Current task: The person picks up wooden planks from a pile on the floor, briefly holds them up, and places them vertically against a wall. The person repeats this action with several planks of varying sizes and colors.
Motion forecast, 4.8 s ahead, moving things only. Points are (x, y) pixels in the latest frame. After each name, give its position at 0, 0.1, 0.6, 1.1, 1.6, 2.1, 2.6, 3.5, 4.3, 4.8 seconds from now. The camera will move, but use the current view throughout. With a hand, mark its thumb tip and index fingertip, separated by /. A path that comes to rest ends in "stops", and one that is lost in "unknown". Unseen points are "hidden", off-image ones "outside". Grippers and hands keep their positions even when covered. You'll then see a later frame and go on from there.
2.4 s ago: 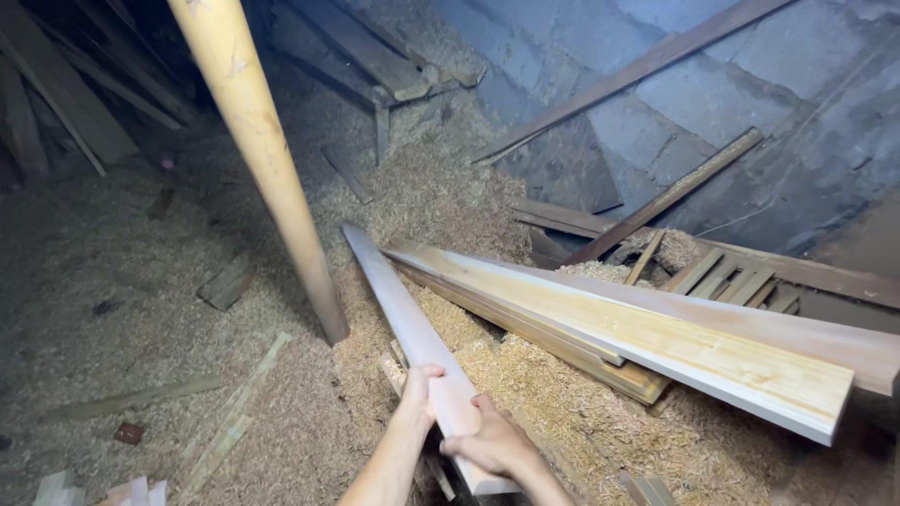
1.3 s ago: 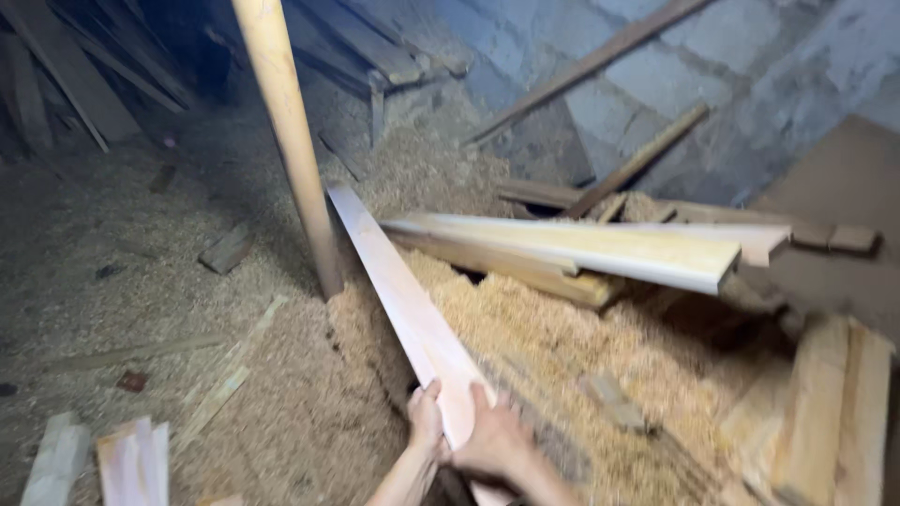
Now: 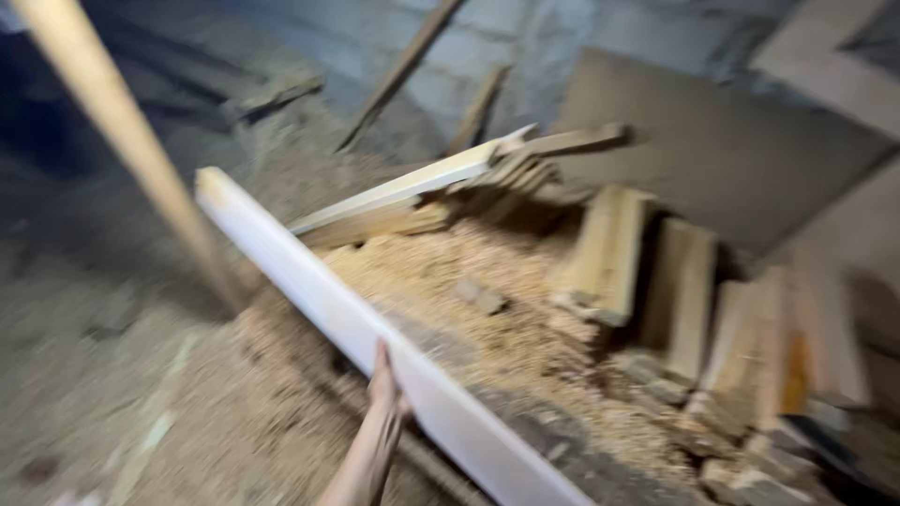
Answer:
pale pink wooden plank: (387, 358) (419, 371) (590, 405) (623, 377) (756, 421) (841, 352) outside outside outside outside
left hand: (376, 339)/(406, 339) (402, 356)/(430, 351) (450, 341)/(472, 328) (553, 358)/(565, 345) (591, 380)/(611, 364) (785, 303)/(754, 282) outside/(862, 238) outside outside outside
right hand: (532, 474)/(558, 442) outside/(590, 480) (699, 478)/(696, 434) (728, 439)/(745, 416) (810, 440)/(812, 414) (853, 372)/(855, 346) outside outside outside outside

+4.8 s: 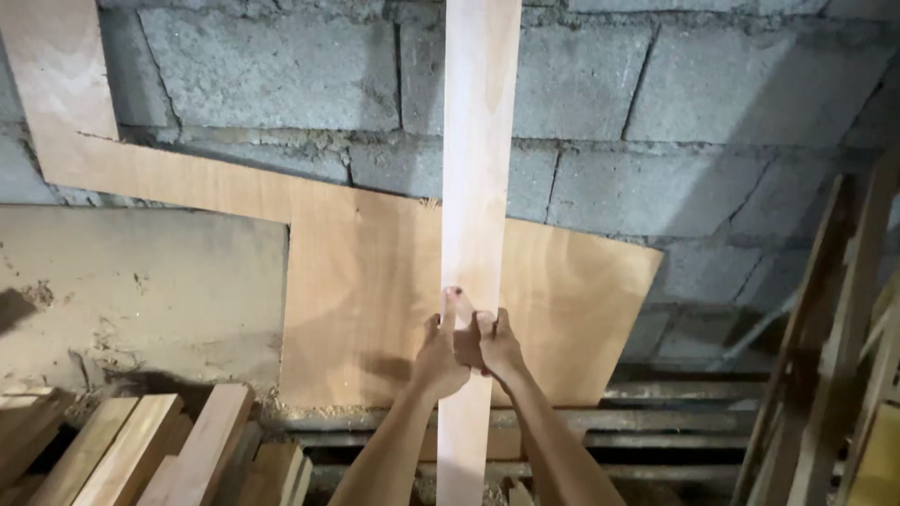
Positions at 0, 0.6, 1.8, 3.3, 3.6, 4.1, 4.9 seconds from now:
pale pink wooden plank: (474, 232) (442, 251) hidden hidden hidden hidden hidden
left hand: (461, 364)/(444, 287) (449, 427)/(441, 382) unknown
right hand: (481, 313)/(488, 317) (485, 349)/(490, 344) outside outside outside outside outside

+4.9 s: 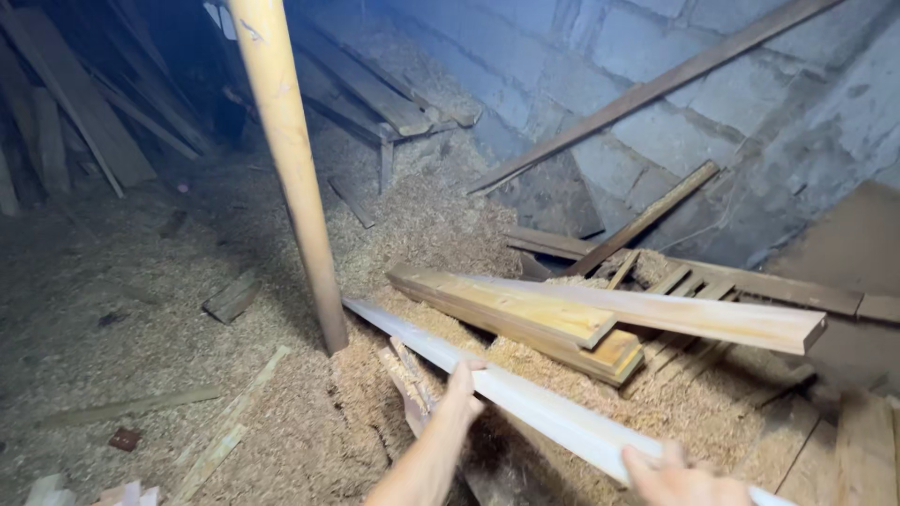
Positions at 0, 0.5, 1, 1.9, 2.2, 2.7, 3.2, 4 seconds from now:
yellow and white wooden plank: (527, 403) (538, 405) (576, 416) (544, 434) (563, 449) outside outside hidden
left hand: (483, 335)/(485, 347) (486, 360)/(503, 359) (497, 345)/(514, 356) (470, 379)/(500, 386) (502, 397)/(523, 396) (558, 455)/(597, 461) outside outside
right hand: (643, 505)/(634, 451) (613, 471)/(682, 491) (603, 464)/(648, 418) (594, 497)/(627, 464) outside/(649, 486) outside outside outside

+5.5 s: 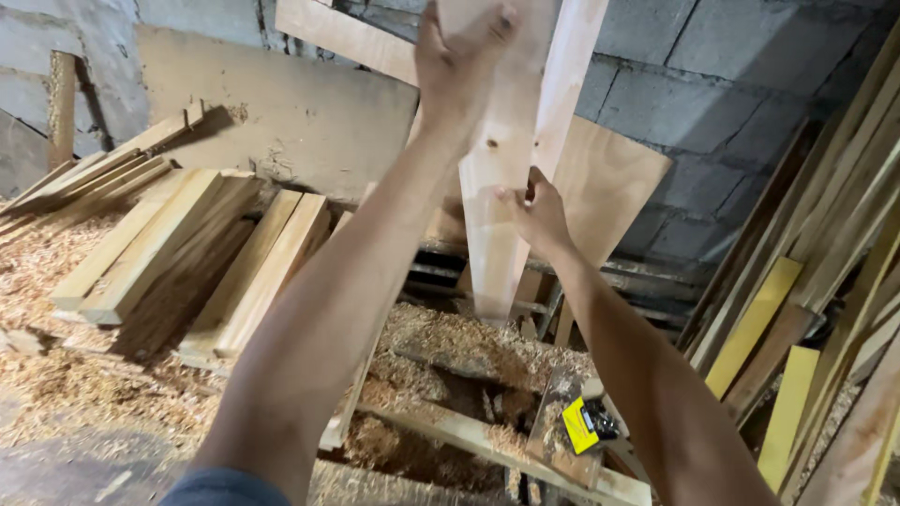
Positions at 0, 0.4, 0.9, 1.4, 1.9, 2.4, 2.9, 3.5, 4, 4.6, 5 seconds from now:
yellow and white wooden plank: (496, 134) (551, 131) (573, 99) (562, 113) (547, 131) (557, 113) (537, 118) (537, 118) hidden hidden hidden
left hand: (514, 11)/outside (595, 35)/(557, 21) (572, 73)/(562, 29) (544, 125)/(536, 80) (543, 146)/(523, 104) (539, 174)/(513, 147) (428, 225)/(413, 209) (10, 299)/(12, 270) outside outside outside
right hand: (500, 189)/(510, 176) (540, 183)/(551, 169) (546, 173)/(558, 162) (540, 198)/(546, 189) (534, 205)/(555, 188) (532, 211)/(539, 202) (464, 230)/(459, 216) (163, 277)/(163, 264) outside outside (9, 134)/(33, 138)

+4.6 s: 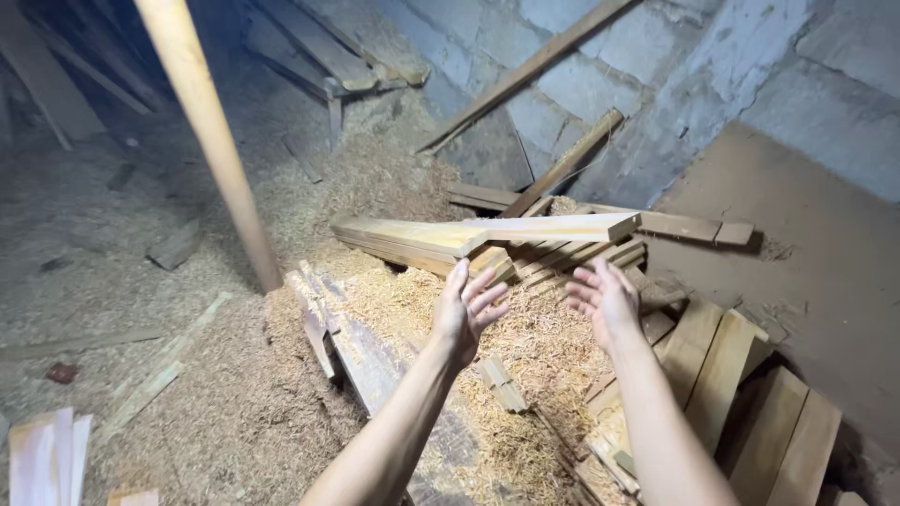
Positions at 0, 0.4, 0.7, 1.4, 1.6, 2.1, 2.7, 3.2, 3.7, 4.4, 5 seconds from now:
peach wooden plank with orange grain: (520, 229) (517, 224) (485, 164) (412, 152) (408, 152) (354, 232) (334, 279) (310, 304) (308, 303) (338, 322) (399, 384)
left hand: (461, 271)/(463, 264) (455, 237)/(472, 238) (442, 227)/(454, 231) (414, 151)/(425, 150) (407, 155)/(416, 155) (358, 226)/(366, 229) (334, 282)/(355, 275) (273, 306)/(323, 283) (286, 311)/(331, 306) (316, 311)/(355, 308) (392, 382)/(426, 384)
right hand: (599, 264)/(591, 264) (614, 213)/(615, 214) (592, 116)/(592, 123) (452, 82)/(467, 82) (465, 108)/(483, 101) (395, 219)/(419, 209) (353, 302)/(359, 263) (292, 407)/(272, 388) (310, 390)/(319, 379) (374, 422)/(393, 410) (474, 505)/(491, 442)

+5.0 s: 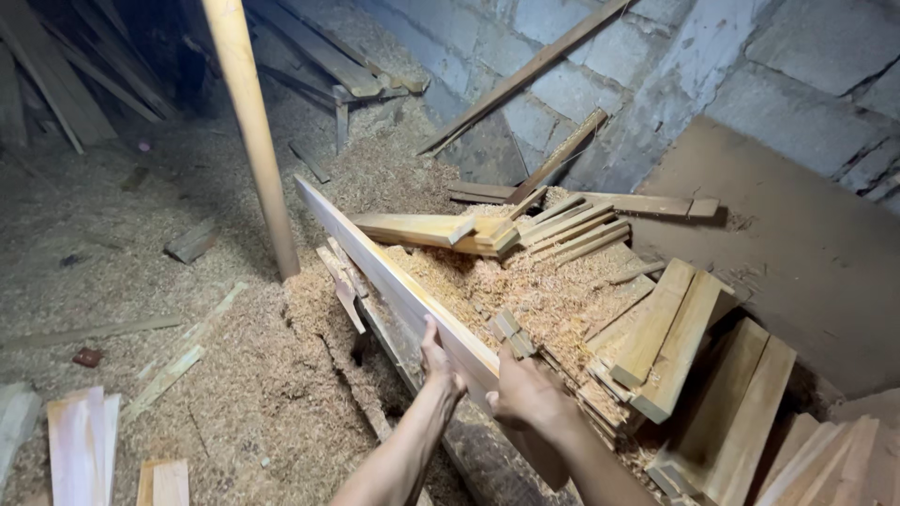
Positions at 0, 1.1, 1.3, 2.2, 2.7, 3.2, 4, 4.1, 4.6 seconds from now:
peach wooden plank with orange grain: (429, 323) (415, 320) (419, 337) (481, 367) (637, 443) outside outside outside outside
left hand: (425, 317)/(450, 325) (431, 356)/(471, 361) (398, 324)/(431, 336) (416, 314)/(444, 319) (507, 359)/(563, 351) outside/(744, 485) outside outside outside
right hand: (501, 397)/(512, 354) (439, 349)/(452, 335) (454, 376)/(465, 356) (521, 409)/(532, 403) (688, 492)/(674, 456) outside outside outside outside

